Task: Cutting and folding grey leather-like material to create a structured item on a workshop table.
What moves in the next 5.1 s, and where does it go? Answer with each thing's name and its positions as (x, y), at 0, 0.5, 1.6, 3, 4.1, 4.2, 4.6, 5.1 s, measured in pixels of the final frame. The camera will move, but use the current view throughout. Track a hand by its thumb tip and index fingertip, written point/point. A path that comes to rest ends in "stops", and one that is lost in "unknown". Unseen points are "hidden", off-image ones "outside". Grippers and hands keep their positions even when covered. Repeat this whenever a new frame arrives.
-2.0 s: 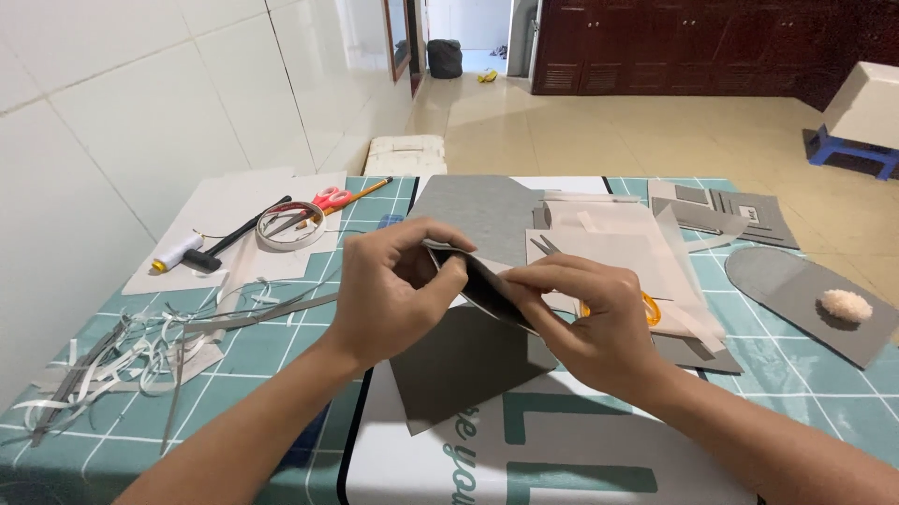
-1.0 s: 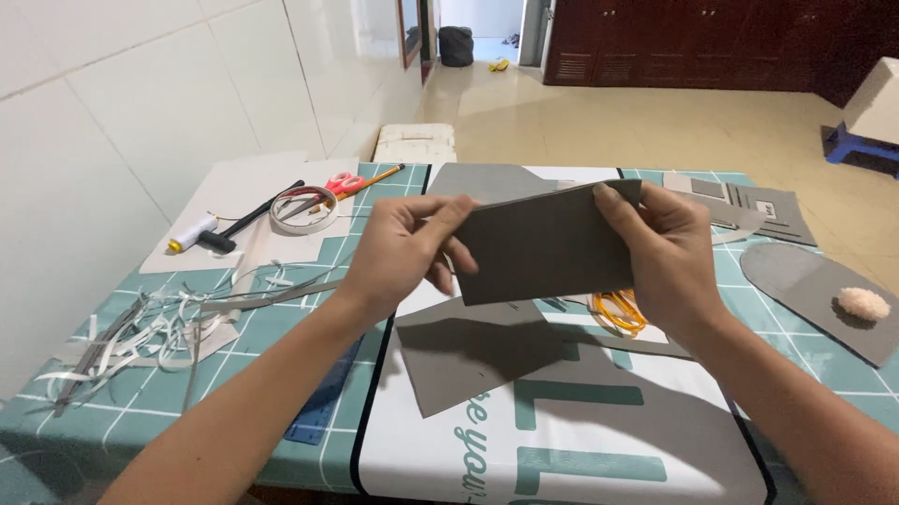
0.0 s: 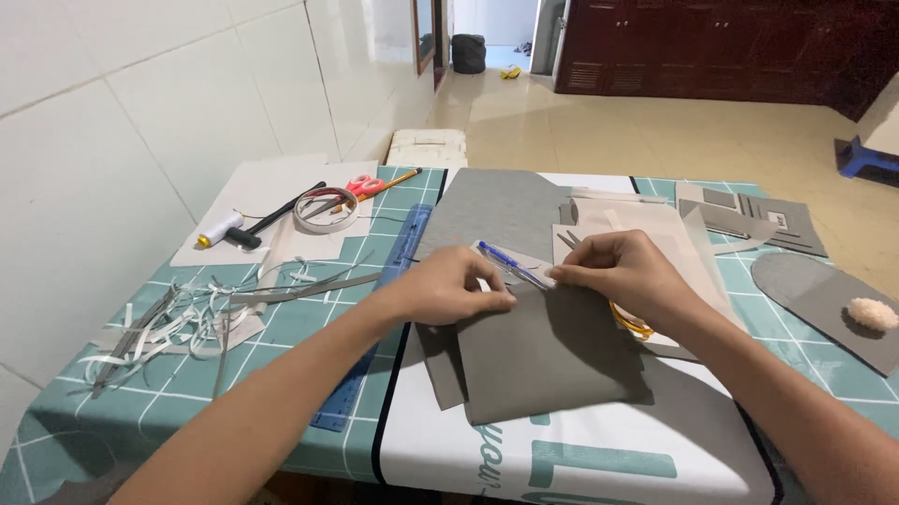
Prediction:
orange-handled scissors: (618, 309) (618, 309) (638, 279) (577, 219) (582, 220) (585, 218) (607, 183) (572, 237)
large pale sandpaper sheet: (274, 210) (274, 210) (274, 210) (284, 129) (224, 38) (228, 40) (380, 195) (403, 261)
roll of tape: (326, 210) (326, 210) (326, 210) (349, 206) (416, 224) (428, 236) (428, 236) hidden
red-handled scissors: (354, 191) (354, 191) (354, 191) (389, 218) (413, 226) (413, 226) hidden hidden
orange pencil: (391, 184) (391, 184) (391, 184) (427, 191) (416, 179) stops
black hammer: (268, 219) (268, 219) hidden (286, 198) (332, 233) (332, 233) hidden hidden
spool of white thread: (219, 229) (219, 229) hidden (214, 190) (253, 270) (253, 270) (253, 270) hidden
long rolled pale grey strip: (277, 252) (277, 252) (277, 252) (287, 244) (327, 288) (327, 288) (327, 288) hidden
left hand: (517, 298)/(510, 303) (477, 250)/(461, 254) (325, 172)/(316, 157) (239, 132)/(221, 159) (167, 85)/(170, 122) (175, 77)/(175, 85) (310, 124)/(318, 138) (373, 161)/(381, 176)
right hand: (557, 278)/(556, 274) (604, 227)/(590, 215) (642, 303)/(650, 286) (611, 259)/(593, 224) (614, 256)/(594, 232) (615, 253)/(598, 223) (623, 226)/(591, 211) (586, 278)/(537, 263)

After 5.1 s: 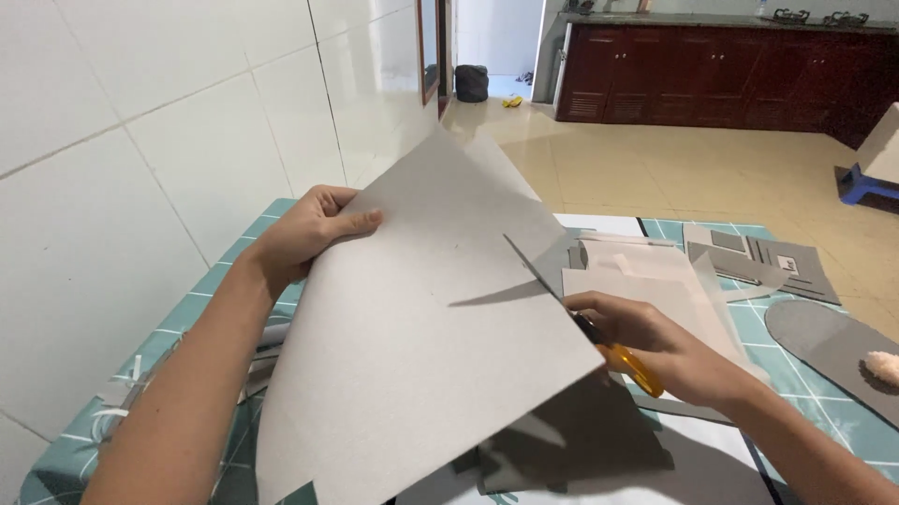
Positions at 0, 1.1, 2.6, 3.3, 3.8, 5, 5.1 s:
orange-handled scissors: (590, 330) (585, 365) (578, 338) (583, 318) stops
large pale sandpaper sheet: (414, 330) (413, 335) (428, 366) (445, 368) (451, 369) (461, 383) (457, 383)
pale sandpaper strip: hidden hidden hidden (585, 253) (591, 268) (604, 273) (602, 273)
left hand: (382, 217)/(389, 229) (397, 222)/(357, 241) (426, 252)/(429, 259) (440, 252)/(444, 260) (447, 262)/(451, 269) (461, 272)/(464, 282) (460, 274)/(462, 282)
right hand: (598, 343)/(546, 320) (545, 383)/(528, 343) (538, 362)/(543, 346) (563, 345)/(582, 351) (589, 339)/(597, 350) (572, 333)/(592, 348) (571, 333)/(586, 346)

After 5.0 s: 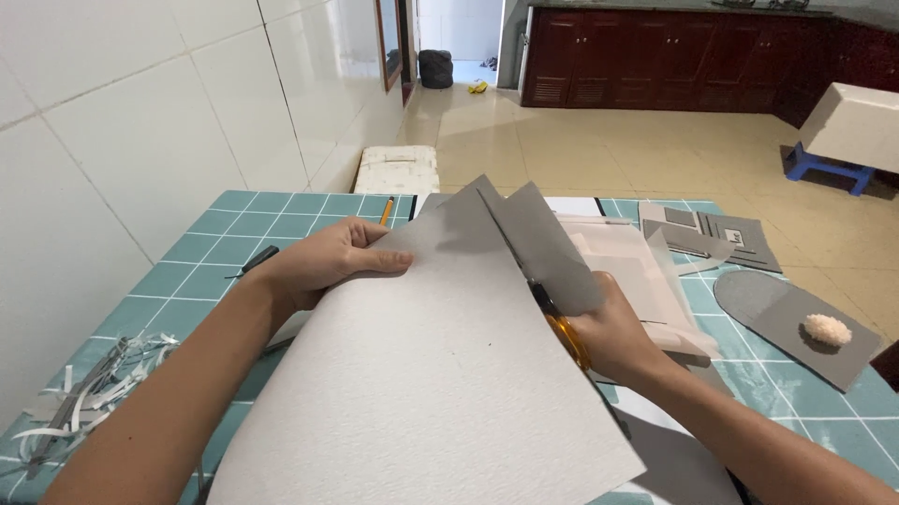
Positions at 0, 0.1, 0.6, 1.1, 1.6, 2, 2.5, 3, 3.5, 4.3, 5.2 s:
orange-handled scissors: (542, 299) (542, 299) (625, 300) (575, 366) (563, 375) (549, 361) (544, 357) (559, 321) (570, 270) (573, 281) (578, 277)
large pale sandpaper sheet: (421, 372) (418, 372) (289, 398) (284, 430) (281, 435) (283, 422) (281, 423) (294, 410) (235, 156) (235, 233) (269, 260)
pale sandpaper strip: (548, 250) (547, 250) (463, 329) (467, 429) (470, 433) (468, 417) (468, 417) (465, 425) stops
left hand: (417, 258)/(421, 269) (415, 260)/(420, 269) (345, 279)/(341, 284) (380, 338)/(346, 329) (381, 336)/(364, 340) (373, 319)/(387, 317) (378, 319)/(394, 317) (370, 300)/(385, 293) (140, 126)/(104, 138) (178, 204)/(165, 209) (481, 375)/(442, 368)
right hand: (532, 315)/(553, 328) (532, 314)/(547, 327) (638, 332)/(603, 340) (579, 410)/(586, 394) (552, 420)/(581, 399) (529, 400)/(540, 389) (527, 397)/(529, 380) (539, 347)/(545, 351) (539, 285)/(543, 286) (537, 296)/(550, 293) (541, 287)/(557, 291)

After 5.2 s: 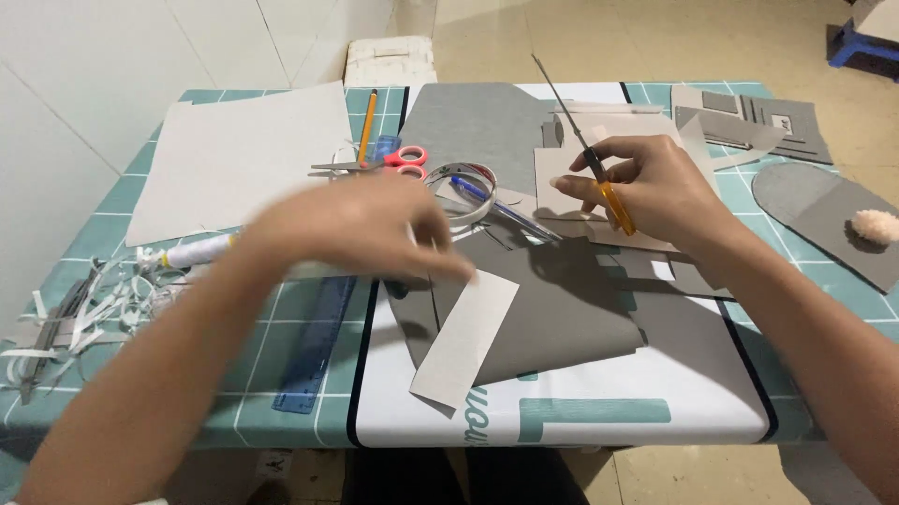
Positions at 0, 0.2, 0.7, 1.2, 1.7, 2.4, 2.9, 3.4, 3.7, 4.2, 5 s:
orange-handled scissors: (596, 166) (593, 172) (592, 173) (588, 175) (585, 179) (569, 197) (532, 230) (530, 236) (536, 225) (611, 184) (559, 151)
pale sandpaper strip: (465, 338) (465, 341) (457, 336) (439, 341) (427, 334) (441, 156) (473, 165) (452, 185) (413, 162) (335, 164) (230, 167)
small blue-backed sandpaper square: hidden hidden hidden hidden hidden hidden hidden (507, 146) (523, 185) (523, 185) (542, 196)
left hand: (482, 279)/(439, 273) (495, 363)/(430, 274) (479, 351)/(477, 261) (471, 357)/(447, 290) (459, 317)/(451, 277) (430, 142)/(417, 134) (464, 156)/(464, 164) (461, 157)/(460, 167) (427, 135)/(429, 146) (319, 164)/(278, 126) (485, 315)/(478, 260)
right hand: (550, 180)/(569, 185) (552, 187)/(567, 187) (551, 199)/(568, 180) (553, 202)/(571, 179) (554, 206)/(570, 182) (541, 188)/(546, 246) (489, 246)/(518, 270) (498, 255)/(521, 271) (506, 243)/(524, 259) (610, 197)/(619, 190) (529, 211)/(503, 179)

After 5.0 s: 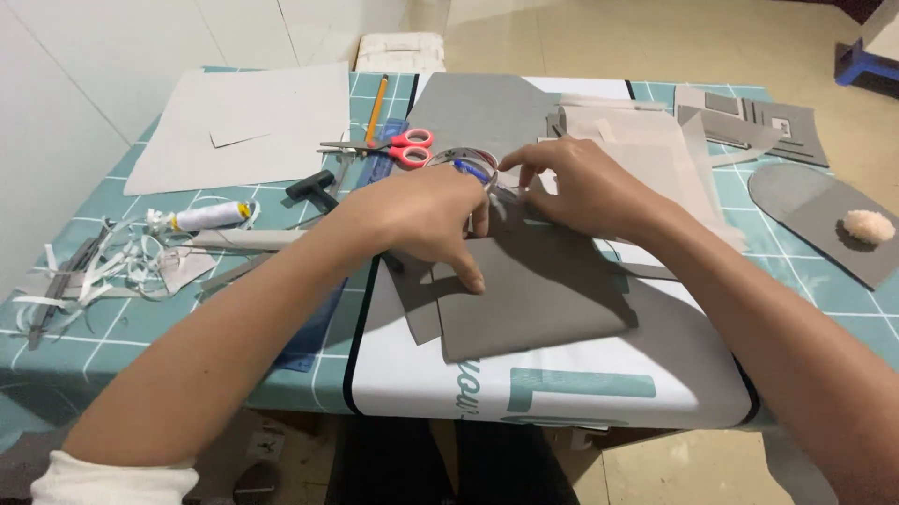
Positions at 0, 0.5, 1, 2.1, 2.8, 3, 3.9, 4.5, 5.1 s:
folded dark grey leather piece: (534, 292) (512, 260) (517, 278) (522, 214) (503, 206) (499, 210) (502, 216) (497, 219) (492, 222)
small blue-backed sandpaper square: (541, 182) (531, 183) hidden (547, 151) (522, 133) (515, 137) (501, 148) (476, 176) (477, 171)
left hand: (480, 292)/(476, 241) (488, 220)/(486, 205) (494, 271)/(492, 220) (507, 157)/(498, 174) (489, 146)/(494, 150) (496, 148)/(494, 156) (500, 157)/(497, 155) (487, 165)/(497, 171) (496, 164)/(470, 201)
right hand: (528, 196)/(505, 164) (543, 191)/(532, 165) (544, 200)/(531, 185) (573, 129)/(537, 130) (538, 136)/(521, 126) (537, 145)/(509, 122) (537, 152)/(490, 131) (507, 180)/(468, 159) (499, 176)/(464, 152)

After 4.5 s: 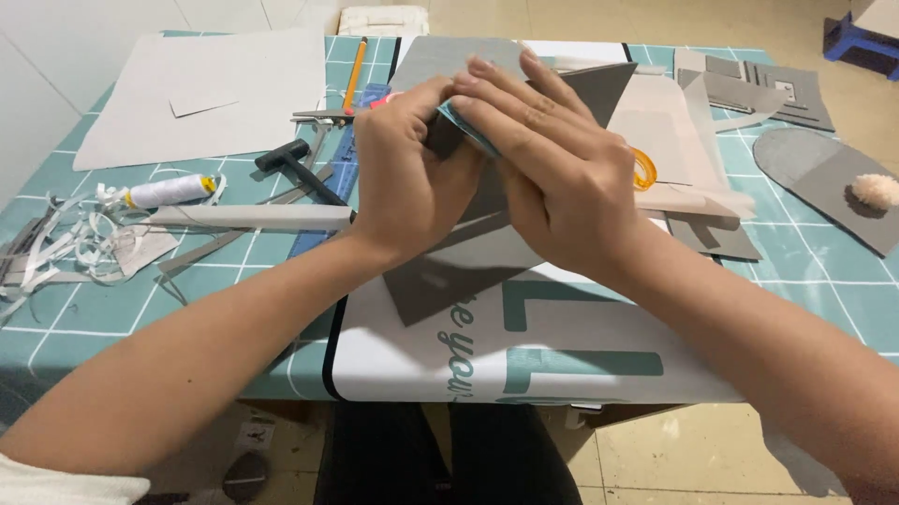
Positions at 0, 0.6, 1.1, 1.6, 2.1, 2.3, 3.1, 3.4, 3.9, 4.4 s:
folded dark grey leather piece: (492, 175) (488, 178) (501, 173) (489, 192) (489, 192) (493, 185) (606, 126) (526, 165) (535, 163) (547, 145)
small blue-backed sandpaper square: (468, 126) (468, 122) (515, 89) (458, 128) (457, 140) (477, 119) (449, 161) hidden hidden hidden
left hand: (479, 118)/(491, 124) (490, 117)/(461, 159) (499, 102)/(479, 146) (478, 126)/(436, 166) (463, 136)/(438, 167) (488, 121)/(437, 165) (456, 153)/(425, 176) (516, 116)/(512, 146) (418, 22)/(432, 62) (384, 105)/(381, 106)
right hand: (503, 131)/(458, 107) (493, 128)/(453, 100) (548, 94)/(506, 74) (492, 136)/(449, 109) (485, 144)/(445, 126) (509, 123)/(468, 101) (480, 171)/(419, 163) (604, 53)/(591, 3) (617, 11)/(661, 78) (612, 12)/(606, 83)

